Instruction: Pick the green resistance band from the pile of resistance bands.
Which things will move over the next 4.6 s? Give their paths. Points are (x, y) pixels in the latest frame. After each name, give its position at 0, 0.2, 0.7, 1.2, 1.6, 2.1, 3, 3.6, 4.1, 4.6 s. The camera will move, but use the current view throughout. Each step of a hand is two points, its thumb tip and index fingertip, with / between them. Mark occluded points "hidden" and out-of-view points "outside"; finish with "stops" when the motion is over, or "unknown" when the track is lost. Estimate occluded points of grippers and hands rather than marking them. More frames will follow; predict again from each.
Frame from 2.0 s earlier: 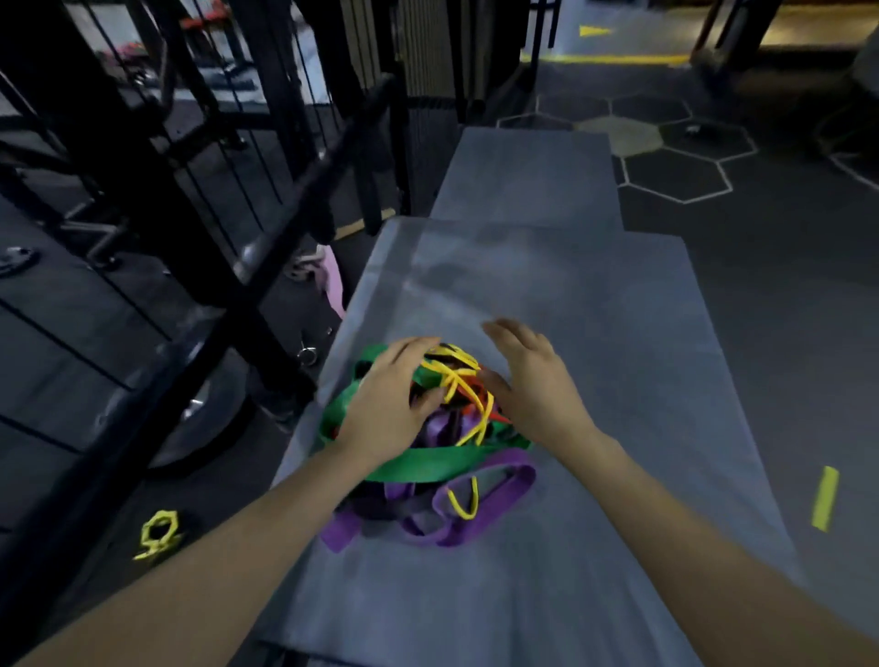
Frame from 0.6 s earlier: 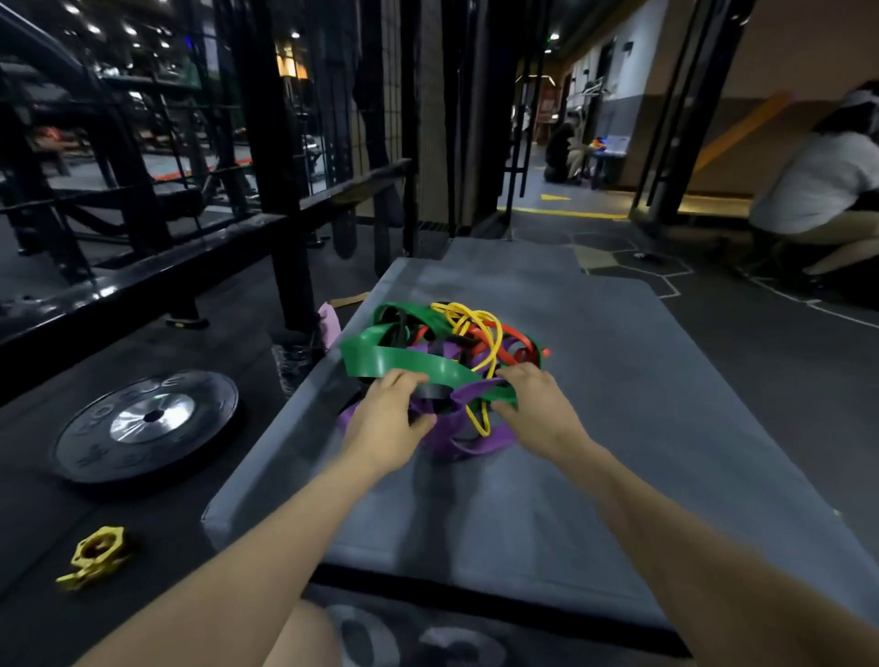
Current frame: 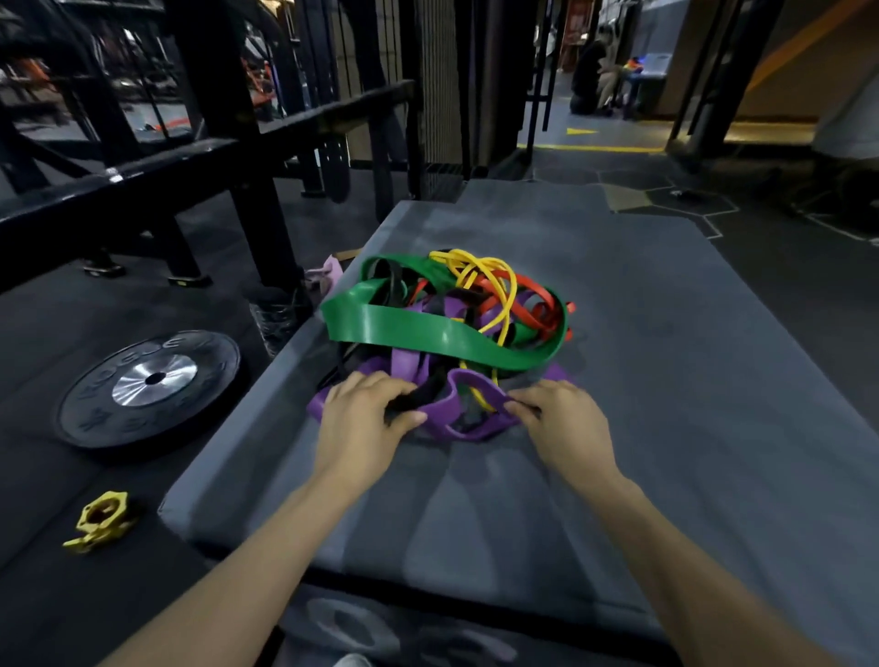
green resistance band: (433, 334) (433, 334) (433, 334) (433, 334) (422, 332) (438, 399) (410, 395) (454, 235) (534, 206) (676, 232)
purple resistance band: (439, 406) (435, 405) (405, 403) (399, 439) (410, 447) stops
black resistance band: (385, 358) (385, 358) (385, 358) (385, 358) (385, 358) (397, 419) (390, 421) (377, 397) (377, 397) (461, 383)
left hand: (423, 416)/(411, 389) (433, 422)/(426, 357) (348, 432)/(355, 398) (384, 381)/(378, 360) (402, 368)/(388, 298) (406, 433)/(404, 386) (383, 419)/(371, 388) (424, 180)/(430, 195) (477, 81)/(506, 97) (487, 306)/(490, 280)
right hand: (507, 396)/(505, 397) (477, 404)/(471, 398) (463, 402)/(478, 370) (444, 380)/(446, 370) (430, 348)/(443, 318) (452, 379)/(462, 379) (423, 400)/(432, 402) (465, 378)/(481, 275) (533, 187)/(533, 224) (745, 165)/(735, 195)

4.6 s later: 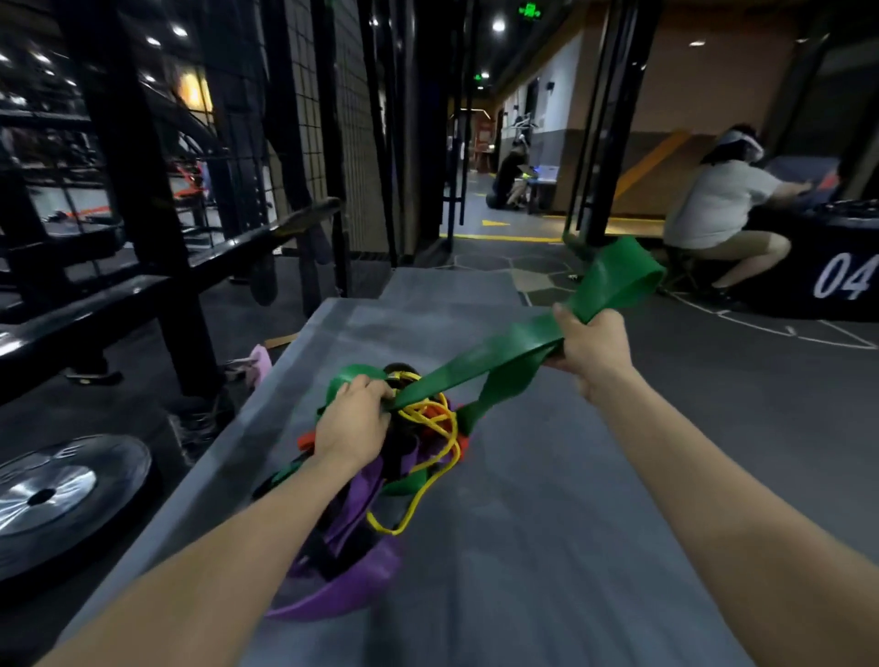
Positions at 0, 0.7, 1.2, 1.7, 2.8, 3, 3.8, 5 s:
green resistance band: (522, 347) (402, 373) (365, 361) (438, 319) (469, 438) (516, 462) (511, 399) (528, 502)
black resistance band: (364, 481) (312, 504) (306, 464) (337, 426) (359, 443) (374, 421) (355, 380) (429, 436)
left hand: (387, 411)/(389, 387) (347, 386)/(341, 386) (349, 360)/(348, 351) (358, 355)/(349, 340) (386, 385)/(375, 391) (389, 386)/(376, 400) (341, 317)/(320, 345) (446, 397)/(431, 418)
right hand: (551, 307)/(550, 325) (441, 401)/(466, 400) (373, 359)/(369, 334) (467, 282)/(456, 276) (446, 379)/(467, 357) (397, 398)/(429, 374) (523, 258)/(516, 289) (455, 446)/(461, 373)

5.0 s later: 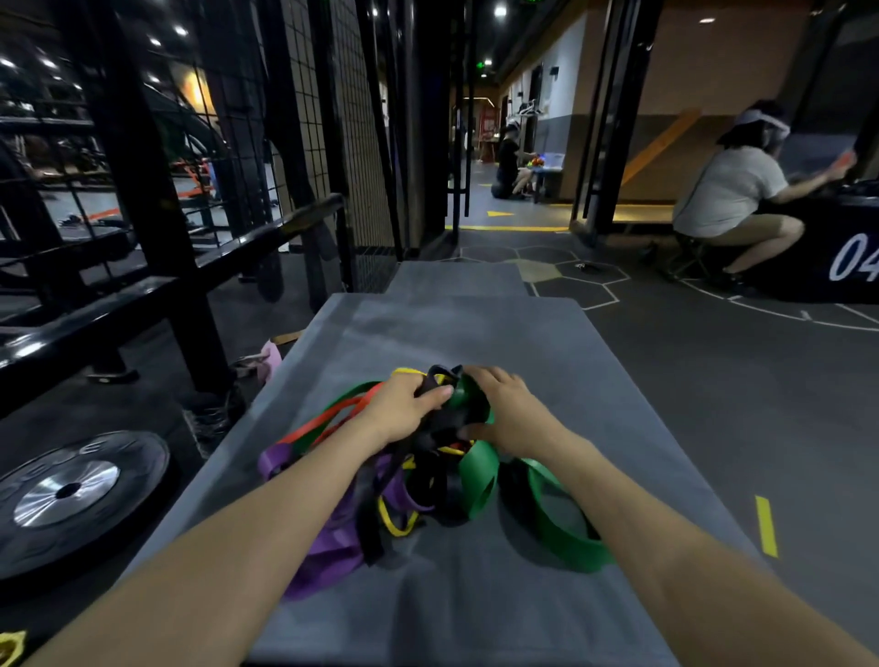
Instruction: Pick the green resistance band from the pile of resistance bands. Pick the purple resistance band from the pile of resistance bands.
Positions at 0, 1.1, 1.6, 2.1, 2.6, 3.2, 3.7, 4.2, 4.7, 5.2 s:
green resistance band: (529, 488) (552, 461) (571, 422) (557, 471) (568, 443) (569, 450) (599, 403) (553, 440) (569, 446) (569, 446)
purple resistance band: (332, 529) (332, 529) (332, 529) (375, 523) (384, 528) (394, 507) (401, 485) (370, 485) (316, 501) (326, 466)
black resistance band: (433, 426) (427, 387) (408, 358) (383, 413) (383, 413) (383, 413) (383, 413) (383, 413) (381, 414) (394, 398)
left hand: (448, 388)/(434, 408) (414, 346)/(408, 364) (395, 314)/(384, 337) (406, 438)/(386, 396) (431, 564)/(410, 468) (431, 541)/(409, 452) (419, 509)/(419, 424) (377, 503)/(358, 432) (317, 512)/(304, 472) (311, 439)/(307, 439)
right hand: (458, 435)/(463, 364) (478, 357)/(506, 356) (579, 262)/(595, 284) (511, 439)/(512, 421) (515, 499)/(516, 445) (524, 449)/(502, 428) (610, 395)/(601, 372) (544, 432)/(530, 379) (361, 499)/(354, 440) (369, 443)/(384, 425)

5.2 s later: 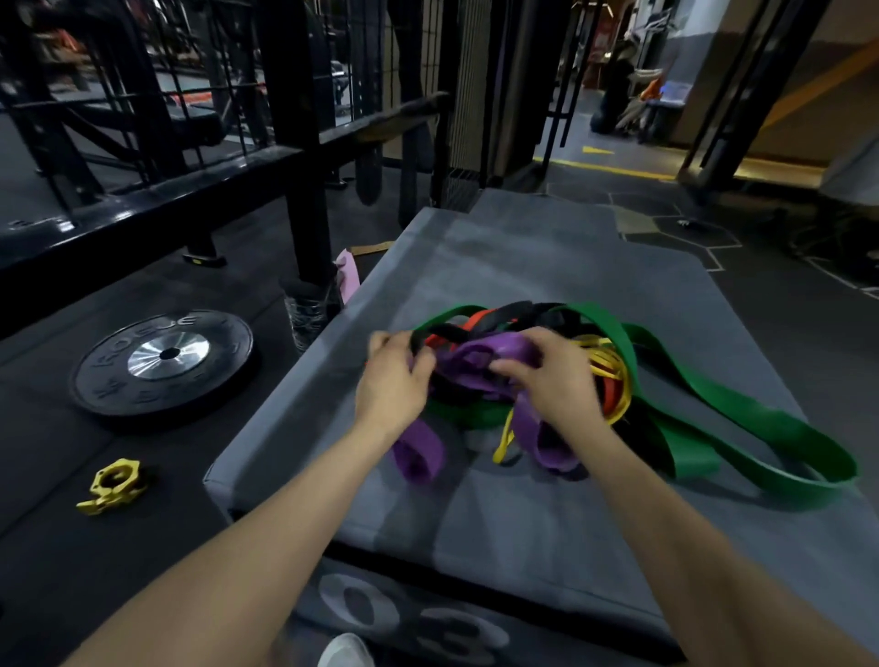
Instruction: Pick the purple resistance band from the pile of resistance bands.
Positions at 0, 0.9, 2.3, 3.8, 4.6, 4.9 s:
purple resistance band: (474, 378) (438, 385) (472, 369) (542, 429) (559, 421) (552, 417)
black resistance band: (508, 323) (522, 329) (458, 405) (459, 359) (479, 348) (475, 352)
left hand: (427, 349)/(419, 348) (396, 363)/(396, 370) (444, 405)/(446, 394) (491, 391)/(486, 371) (495, 384)/(466, 353) (527, 389)/(490, 374)
right hand: (489, 365)/(505, 349) (447, 388)/(438, 368) (529, 391)/(527, 352) (620, 424)/(635, 460) (617, 363)/(645, 352) (593, 358)/(614, 347)

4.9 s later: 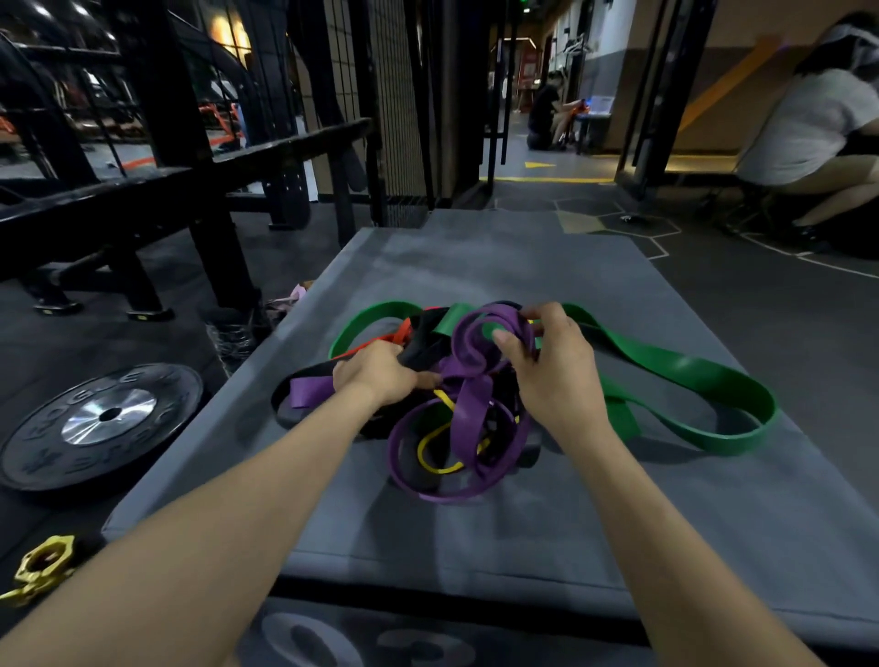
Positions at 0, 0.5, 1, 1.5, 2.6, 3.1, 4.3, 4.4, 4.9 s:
purple resistance band: (464, 392) (455, 391) (450, 399) (433, 400) (401, 423) (427, 410) (361, 403) (348, 404) (344, 415)
black resistance band: (405, 351) (362, 324) (399, 327) (344, 316) (486, 407) (521, 410) (554, 413) stops
left hand: (451, 375)/(417, 367) (405, 294)/(395, 296) (393, 356)/(382, 344) (383, 310)/(368, 296) (456, 370)/(458, 332) (488, 369)/(435, 346) (326, 387)/(342, 358) (301, 384)/(307, 352) (384, 424)/(367, 374)
right hand: (499, 326)/(522, 313) (513, 308)/(536, 309) (485, 334)/(497, 324) (474, 346)/(475, 327) (508, 334)/(488, 338) (500, 353)/(503, 356) (567, 361)/(570, 330) (571, 377)/(584, 337) (454, 396)/(448, 407)

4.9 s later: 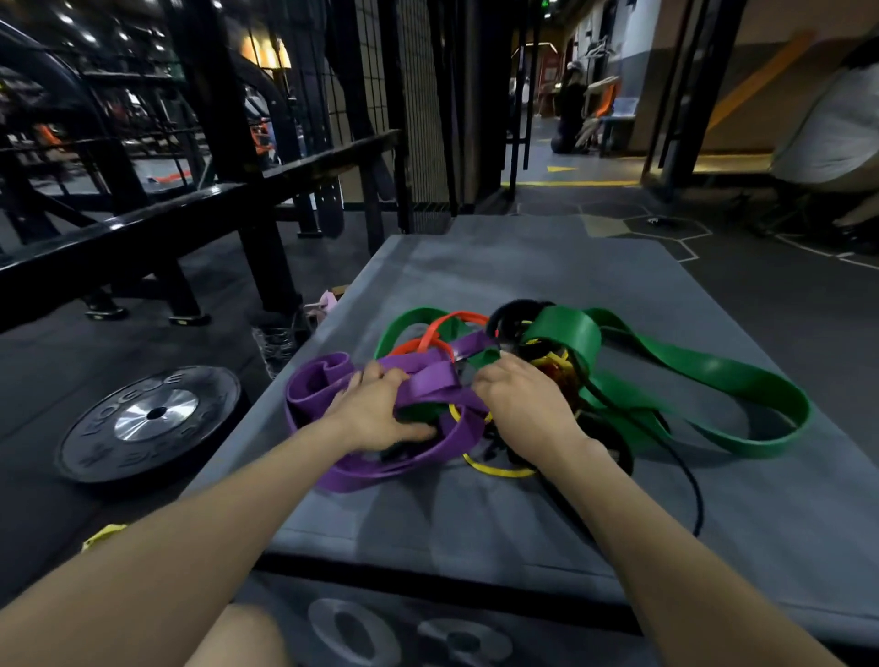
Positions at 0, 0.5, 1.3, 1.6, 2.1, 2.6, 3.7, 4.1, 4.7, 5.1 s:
purple resistance band: (385, 413) (365, 412) (386, 422) (391, 341) (445, 288) (393, 321) (425, 474) (433, 472) (434, 490) (454, 471)
black resistance band: (591, 413) (605, 399) (608, 403) (606, 397) (630, 385) (599, 431) (619, 416) stops
yellow resistance band: (515, 413) (515, 413) (515, 413) (523, 394) (562, 380) (540, 372) (557, 400) (557, 413) (526, 428) (522, 414)
left hand: (423, 422)/(404, 375) (282, 392)/(249, 370) (435, 424)/(418, 379) (436, 311)/(420, 263) (519, 204)/(511, 147) (349, 241)/(327, 210) (509, 530)/(490, 430) (484, 512)/(478, 449) (484, 457)/(473, 442) (460, 400)/(487, 383)
right hand: (491, 395)/(484, 406) (551, 379)/(551, 382) (539, 375)/(521, 364) (550, 381)/(537, 371) (501, 284)/(520, 271) (583, 381)/(602, 379) (591, 428)/(570, 417) (584, 411)/(558, 399) (563, 429)/(548, 430) (500, 427)/(516, 463)

